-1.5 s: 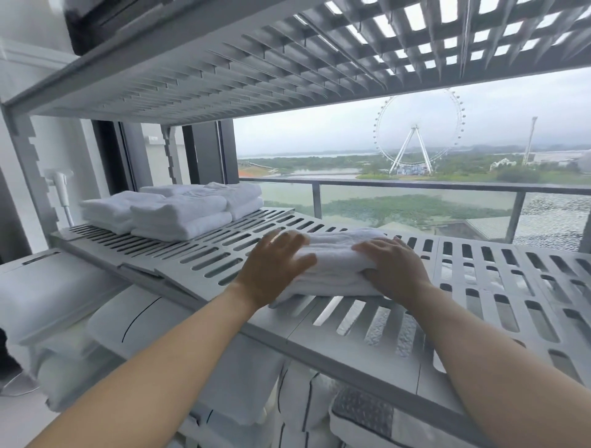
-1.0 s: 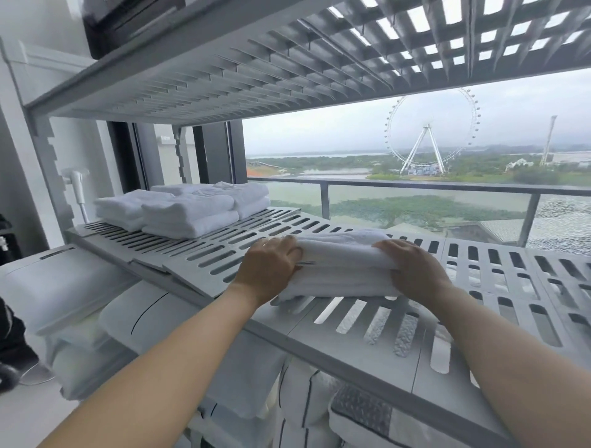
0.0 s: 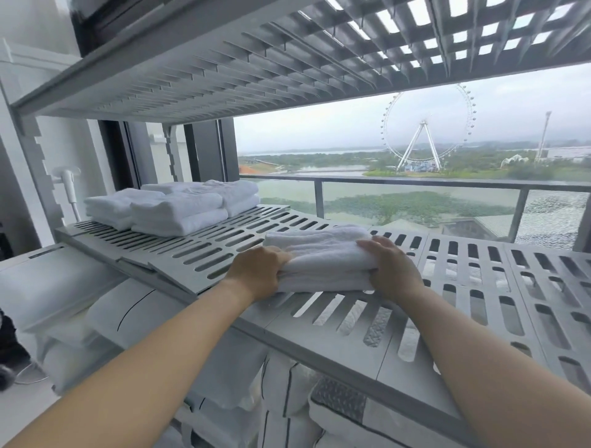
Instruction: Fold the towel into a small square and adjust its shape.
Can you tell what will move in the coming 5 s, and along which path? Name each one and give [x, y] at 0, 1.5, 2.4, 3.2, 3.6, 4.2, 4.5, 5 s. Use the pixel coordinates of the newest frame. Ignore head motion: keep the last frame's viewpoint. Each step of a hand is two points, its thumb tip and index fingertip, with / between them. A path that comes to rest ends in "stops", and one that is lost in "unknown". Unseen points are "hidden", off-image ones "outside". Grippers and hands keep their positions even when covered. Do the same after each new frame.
folded white towel: [323, 259] [327, 271] [331, 262] [329, 263] [330, 262] [337, 264] [330, 270] [326, 262]
left hand: [276, 266]/[298, 255] [320, 250]/[316, 237] [301, 283]/[309, 257] [282, 276]/[303, 256] [279, 281]/[304, 258] [327, 236]/[327, 234] [328, 248]/[322, 239] [342, 265]/[336, 252]
right hand: [376, 268]/[359, 239] [326, 243]/[332, 237] [375, 270]/[394, 241] [377, 265]/[377, 247] [384, 268]/[379, 248] [348, 231]/[341, 241] [332, 247]/[324, 241] [343, 245]/[337, 247]

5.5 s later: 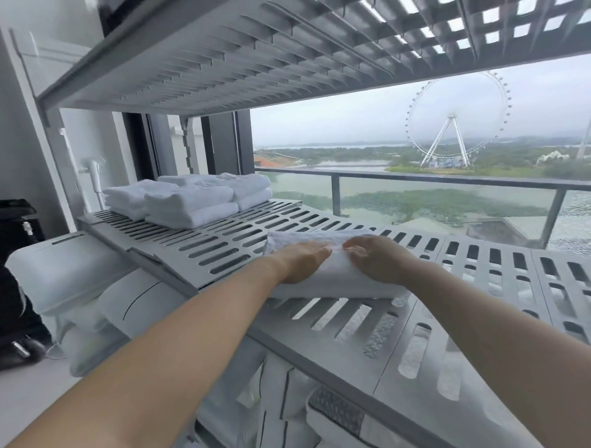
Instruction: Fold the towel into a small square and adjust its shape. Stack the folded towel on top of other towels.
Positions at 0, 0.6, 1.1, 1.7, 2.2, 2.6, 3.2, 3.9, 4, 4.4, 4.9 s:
folded white towel: [336, 266] [332, 267] [329, 260] [302, 261] [174, 219] [125, 189] [162, 153] [172, 171] [171, 166] [173, 179] [169, 181]
left hand: [329, 249]/[329, 242] [319, 250]/[318, 241] [313, 277]/[321, 256] [270, 269]/[290, 240] [128, 227]/[155, 203] [88, 198]/[108, 176] [136, 153]/[151, 142] [152, 173]/[163, 162] [154, 171]/[163, 159] [149, 185]/[162, 173] [149, 191]/[161, 177]
right hand: [350, 247]/[340, 245] [338, 245]/[333, 241] [344, 291]/[332, 248] [326, 281]/[321, 249] [201, 236]/[189, 205] [153, 200]/[138, 176] [181, 165]/[171, 147] [187, 179]/[178, 162] [186, 181]/[175, 163] [178, 194]/[178, 172] [167, 193]/[175, 177]

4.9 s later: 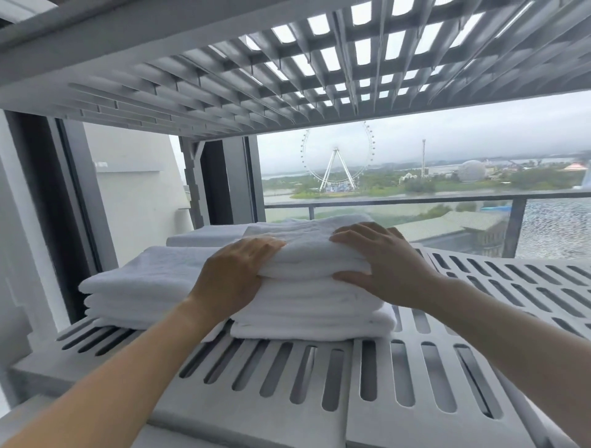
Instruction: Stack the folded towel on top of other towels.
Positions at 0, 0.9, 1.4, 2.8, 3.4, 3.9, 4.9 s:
folded white towel: [312, 248] [318, 252] [316, 252] [306, 251] [310, 249] [297, 253] [309, 248]
left hand: [248, 274]/[281, 242] [264, 297]/[281, 239] [274, 312]/[288, 259] [257, 294]/[261, 250] [244, 286]/[262, 249] [248, 320]/[275, 276] [367, 267]/[354, 226]
right hand: [332, 273]/[330, 239] [363, 261]/[344, 221] [374, 277]/[351, 239] [350, 277]/[335, 235] [355, 267]/[343, 232] [354, 309]/[323, 240] [383, 241]/[368, 222]

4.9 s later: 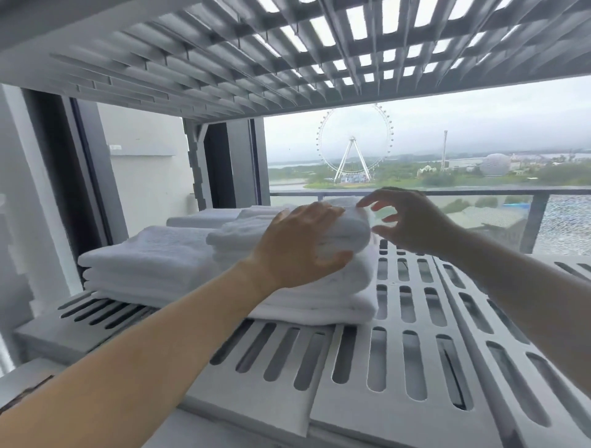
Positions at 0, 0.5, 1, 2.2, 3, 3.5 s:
folded white towel: [295, 231] [314, 228] [320, 227] [327, 228] [330, 231] [294, 237]
left hand: [350, 251]/[342, 210] [359, 251]/[353, 205] [316, 244]/[323, 205] [326, 247]/[324, 214] [292, 285]/[286, 222] [284, 237]/[284, 222]
right hand: [373, 227]/[358, 207] [362, 226]/[344, 194] [361, 224]/[345, 202] [367, 222]/[357, 205] [320, 227]/[309, 218] [295, 222]/[305, 232]

